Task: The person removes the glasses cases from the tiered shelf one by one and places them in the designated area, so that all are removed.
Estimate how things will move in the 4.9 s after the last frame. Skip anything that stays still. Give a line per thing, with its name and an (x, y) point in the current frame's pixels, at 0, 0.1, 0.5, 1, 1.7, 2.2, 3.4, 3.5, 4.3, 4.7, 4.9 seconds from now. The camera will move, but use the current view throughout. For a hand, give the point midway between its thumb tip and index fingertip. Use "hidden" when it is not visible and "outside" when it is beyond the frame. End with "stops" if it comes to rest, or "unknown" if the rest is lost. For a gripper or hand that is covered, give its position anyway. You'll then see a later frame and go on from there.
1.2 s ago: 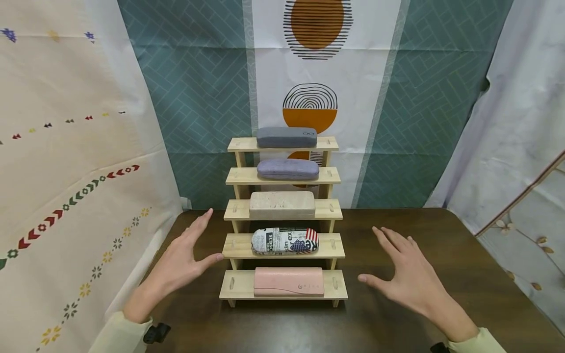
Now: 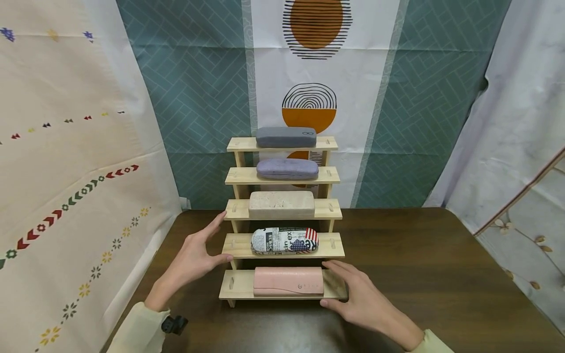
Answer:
right hand: (319, 282) (318, 281) (313, 281) (310, 281) (310, 283) (308, 284) (306, 285) (305, 285) (306, 281) (310, 282) (314, 282)

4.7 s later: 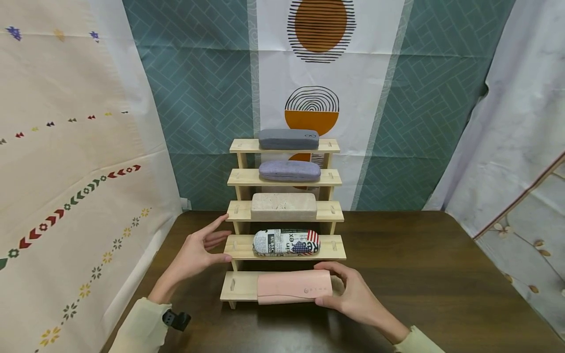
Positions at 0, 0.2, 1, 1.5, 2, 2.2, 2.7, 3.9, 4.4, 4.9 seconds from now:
pink glasses case: (295, 286) (298, 286) (341, 263) (378, 241) (400, 236) (401, 236) (400, 233) (393, 237) (387, 234) (382, 232)
right hand: (312, 284) (316, 284) (361, 263) (400, 245) (421, 239) (422, 239) (418, 235) (409, 235) (401, 232) (396, 230)

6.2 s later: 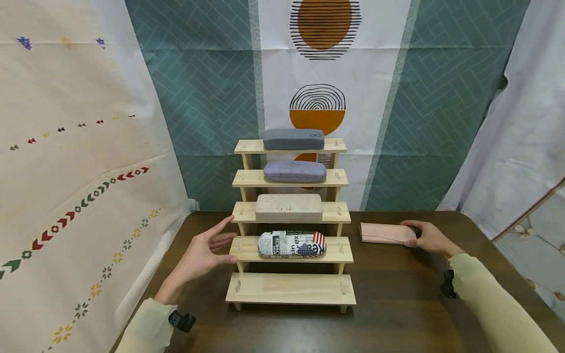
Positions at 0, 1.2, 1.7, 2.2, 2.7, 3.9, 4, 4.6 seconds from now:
right hand: (400, 235) (402, 233) (401, 231) (403, 228) (388, 245) (320, 248) (320, 247) (315, 247)

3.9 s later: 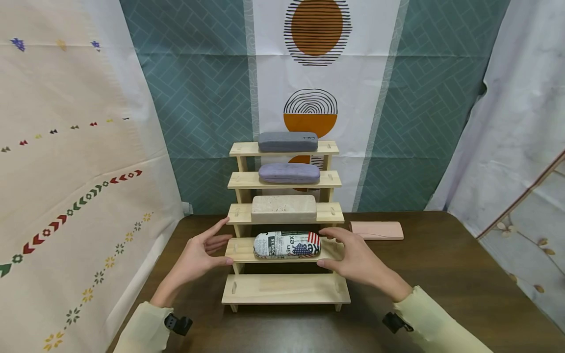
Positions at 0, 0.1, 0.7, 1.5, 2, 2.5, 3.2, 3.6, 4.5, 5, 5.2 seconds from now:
right hand: (315, 247) (315, 247) (310, 246) (306, 245) (307, 245) (302, 245) (302, 246) (301, 246) (301, 244) (304, 245) (307, 245)

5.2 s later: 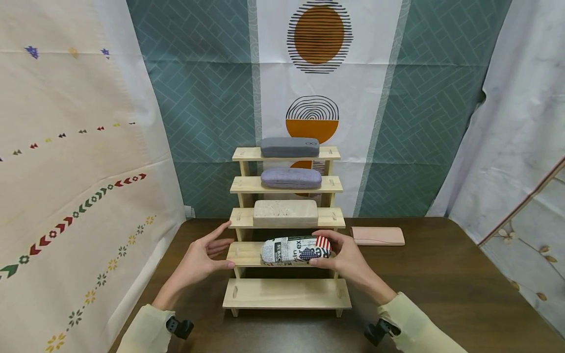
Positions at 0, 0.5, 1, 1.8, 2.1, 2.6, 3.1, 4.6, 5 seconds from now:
newspaper and flag print glasses case: (296, 250) (309, 250) (329, 245) (385, 248) (397, 249) (399, 255) (392, 253) (386, 252) (386, 251)
right hand: (308, 249) (321, 249) (343, 244) (403, 248) (414, 248) (412, 252) (403, 251) (397, 251) (396, 253)

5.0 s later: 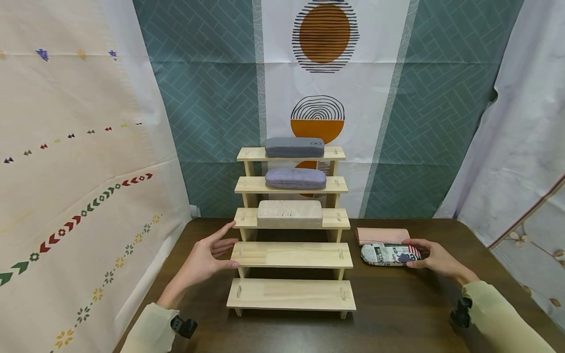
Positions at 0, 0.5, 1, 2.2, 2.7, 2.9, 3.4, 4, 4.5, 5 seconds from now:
newspaper and flag print glasses case: (392, 254) (392, 255) (394, 256) (383, 261) stops
right hand: (402, 255) (403, 255) (403, 255) (380, 233) (339, 225) (330, 218) (316, 209) (310, 208) (306, 210) (305, 212)

